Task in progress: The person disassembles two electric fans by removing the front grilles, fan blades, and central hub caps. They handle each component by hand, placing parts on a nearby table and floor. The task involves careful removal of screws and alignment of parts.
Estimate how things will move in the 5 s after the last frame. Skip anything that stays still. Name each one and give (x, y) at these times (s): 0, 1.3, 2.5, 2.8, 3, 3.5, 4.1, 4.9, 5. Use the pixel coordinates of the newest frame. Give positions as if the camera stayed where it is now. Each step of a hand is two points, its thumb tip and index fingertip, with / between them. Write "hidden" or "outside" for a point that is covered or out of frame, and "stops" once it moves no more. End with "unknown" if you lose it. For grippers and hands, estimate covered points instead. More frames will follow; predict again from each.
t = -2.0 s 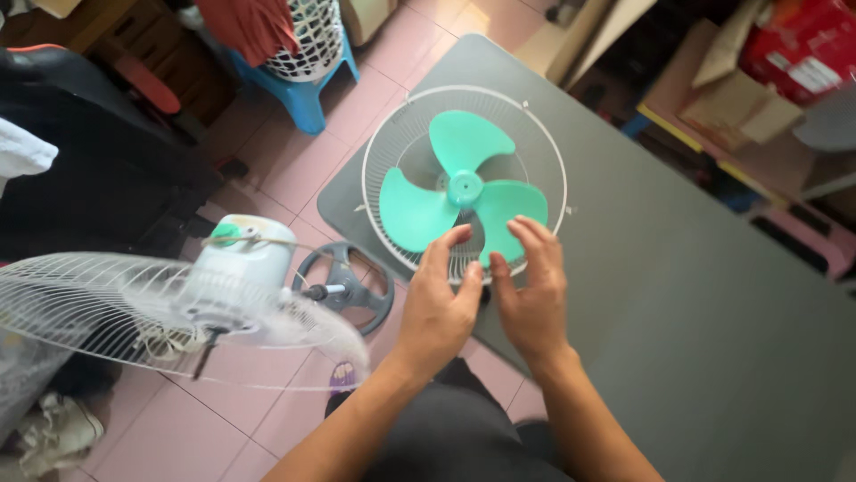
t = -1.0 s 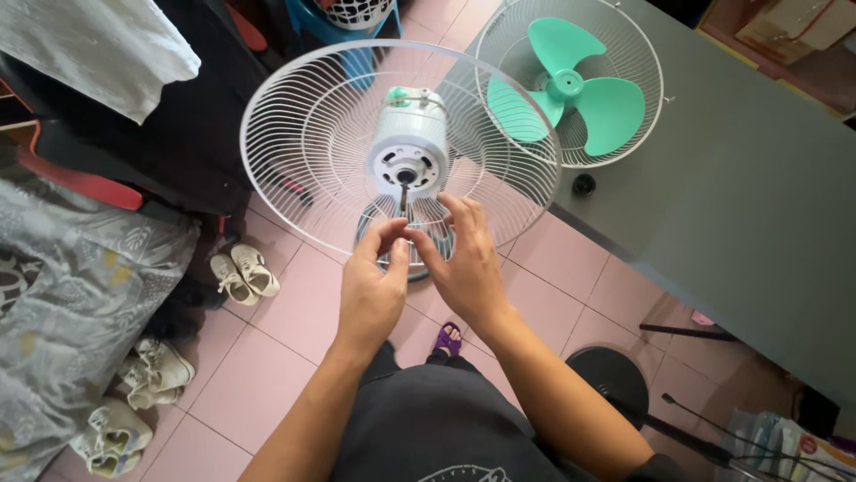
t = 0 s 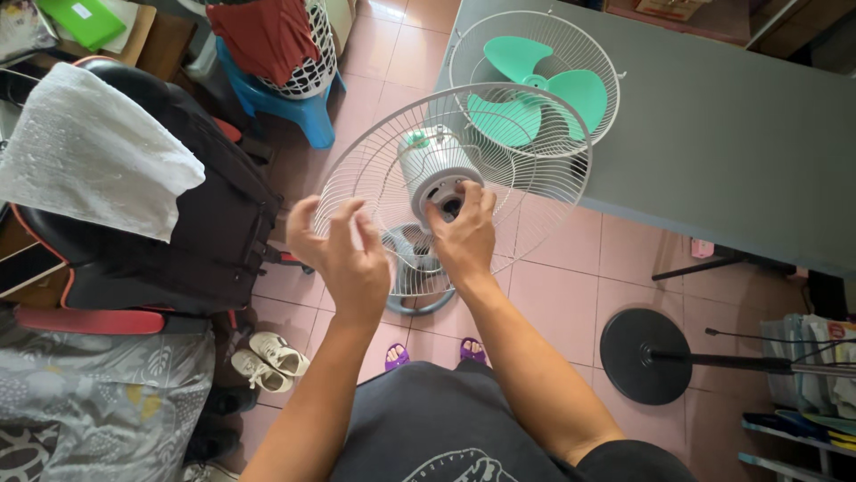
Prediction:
white wire rear fan grille: (449, 185) (449, 185) (456, 182) (456, 183) (456, 183) (465, 191) (467, 186) (464, 196) (465, 196)
left hand: (361, 218)/(358, 204) (368, 238)/(355, 208) (409, 266)/(417, 265) (399, 242)/(410, 241) (340, 192)/(381, 189) (342, 165)/(362, 159) stops
right hand: (429, 204)/(459, 186) (435, 201)/(466, 180) (444, 202)/(460, 185) (452, 197)/(470, 193) (447, 203)/(458, 189) (444, 208)/(457, 186) stops

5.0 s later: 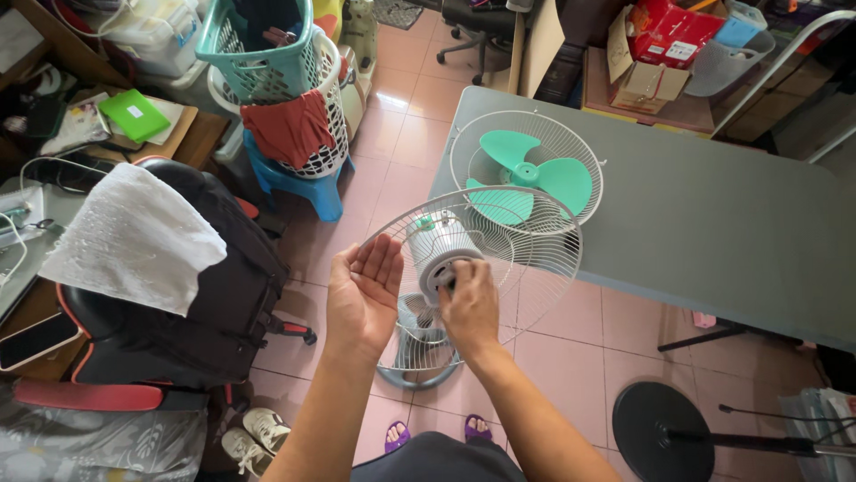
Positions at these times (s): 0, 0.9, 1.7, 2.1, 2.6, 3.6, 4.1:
white wire rear fan grille: (461, 272) (463, 266) (463, 270) (466, 270) (465, 272) (484, 276) (500, 286)
white plastic lock nut: (455, 283) (454, 280) (459, 282) (456, 282) (455, 282) (498, 321) (565, 350)
left hand: (352, 246)/(373, 240) (356, 248)/(377, 240) (357, 250)/(374, 244) (359, 251)/(379, 244) (360, 253)/(378, 246) (429, 281)/(451, 275) (459, 315)/(481, 306)
right hand: (439, 282)/(459, 266) (438, 282)/(463, 264) (443, 276)/(468, 271) (442, 294)/(455, 271) (444, 295)/(461, 270) (517, 317)/(494, 310) (579, 343)/(560, 339)

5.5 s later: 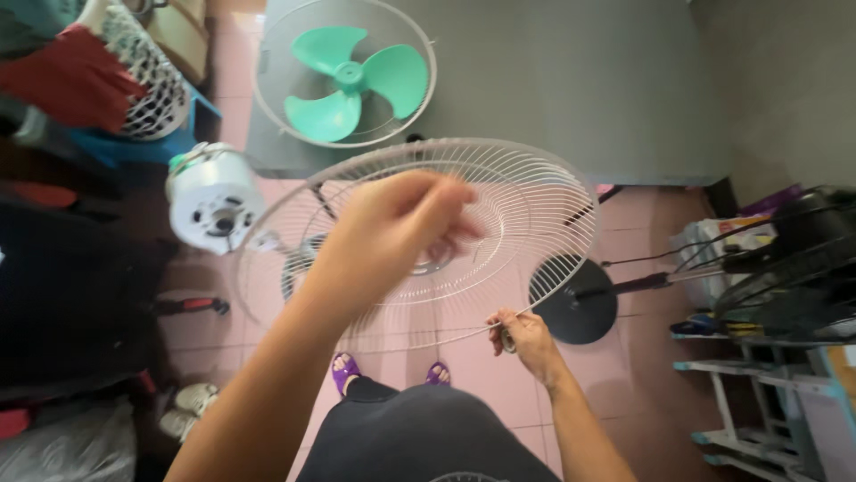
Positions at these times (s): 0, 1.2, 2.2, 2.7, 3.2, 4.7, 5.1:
white wire rear fan grille: (417, 244) outside (670, 84) stops
white plastic lock nut: (507, 339) (522, 158) (482, 146) (511, 149) stops
left hand: (433, 194)/(450, 202) (395, 134)/(382, 137) (410, 149)/(416, 156) (422, 124)/(420, 120) (528, 143)/(534, 137) outside outside
right hand: (504, 312)/(491, 328) (512, 154)/(522, 150) (479, 156)/(481, 126) (539, 109)/(543, 98) (712, 189)/(702, 179) outside outside

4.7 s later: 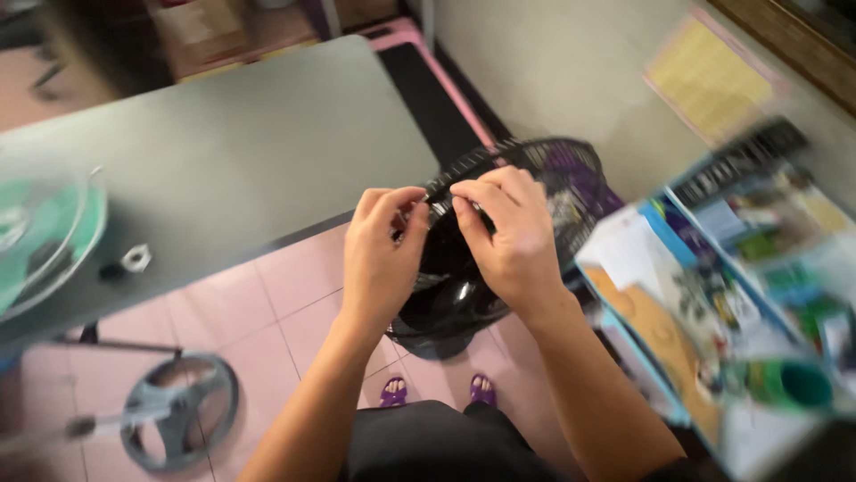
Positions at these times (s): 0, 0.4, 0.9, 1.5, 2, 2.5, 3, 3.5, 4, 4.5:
left hand: (424, 206)/(421, 193) (437, 194)/(426, 196) (421, 201)/(414, 213) (430, 197)/(420, 203) (543, 232)/(515, 190) (576, 197)/(546, 136) (585, 192)/(560, 136) (581, 194)/(551, 139) (586, 196)/(556, 142) (587, 203)/(553, 168)
right hand: (459, 201)/(459, 191) (460, 188)/(458, 178) (460, 201)/(457, 196) (475, 196)/(473, 187) (599, 140)/(592, 135) (572, 134)/(565, 150) (555, 135)/(565, 159) (558, 130)/(577, 153) (566, 136)/(576, 149) (597, 206)/(584, 212)

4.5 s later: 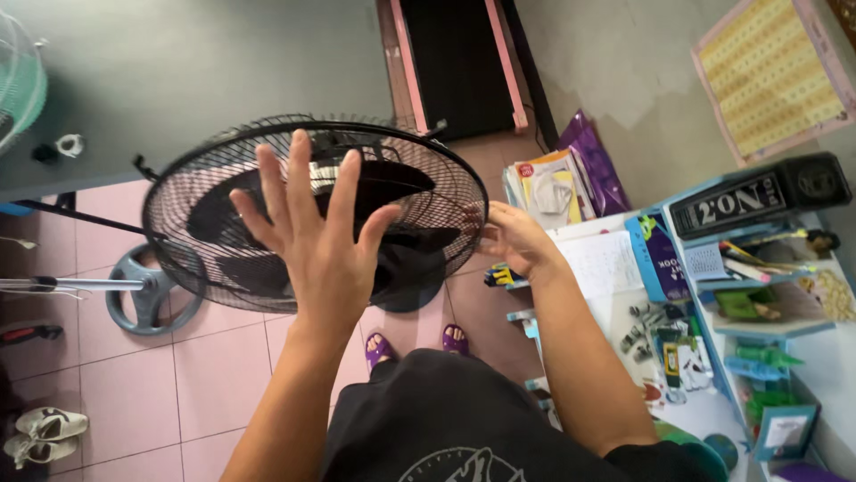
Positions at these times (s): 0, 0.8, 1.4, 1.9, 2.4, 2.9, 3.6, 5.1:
left hand: (395, 211)/(355, 162) (452, 266)/(412, 224) (451, 267)/(409, 226) (450, 260)/(411, 222) (344, 306)/(333, 298) (343, 285)/(372, 280) (244, 281)/(265, 272) (247, 262)/(259, 250)
right hand: (484, 207)/(472, 209) (490, 237)/(479, 243) (493, 239)/(491, 248) (500, 243)/(456, 244) (492, 245)/(467, 247) (503, 248)/(474, 250) (497, 246)/(477, 246) (493, 255)/(481, 252)

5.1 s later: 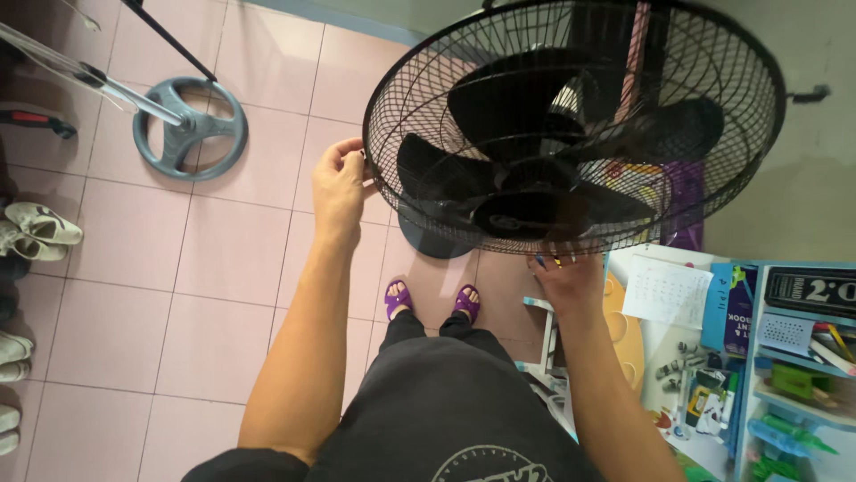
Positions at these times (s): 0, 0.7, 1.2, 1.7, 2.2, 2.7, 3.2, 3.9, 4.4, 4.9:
black wire front fan grille: (548, 167) (545, 171) (547, 184) (564, 204) (469, 320) (233, 373) outside outside outside outside
left hand: (356, 148)/(367, 140) (354, 172)/(355, 145) (350, 179)/(350, 155) (380, 187)/(370, 155) (241, 240)/(292, 202) outside/(58, 345) outside outside outside outside
right hand: (592, 234)/(574, 227) (585, 250)/(574, 235) (600, 250)/(586, 234) (602, 269)/(583, 254) (604, 279)/(569, 270) (448, 264)/(431, 230) (386, 167)/(384, 124) outside (519, 23)/(523, 9) (495, 23)/(496, 13)

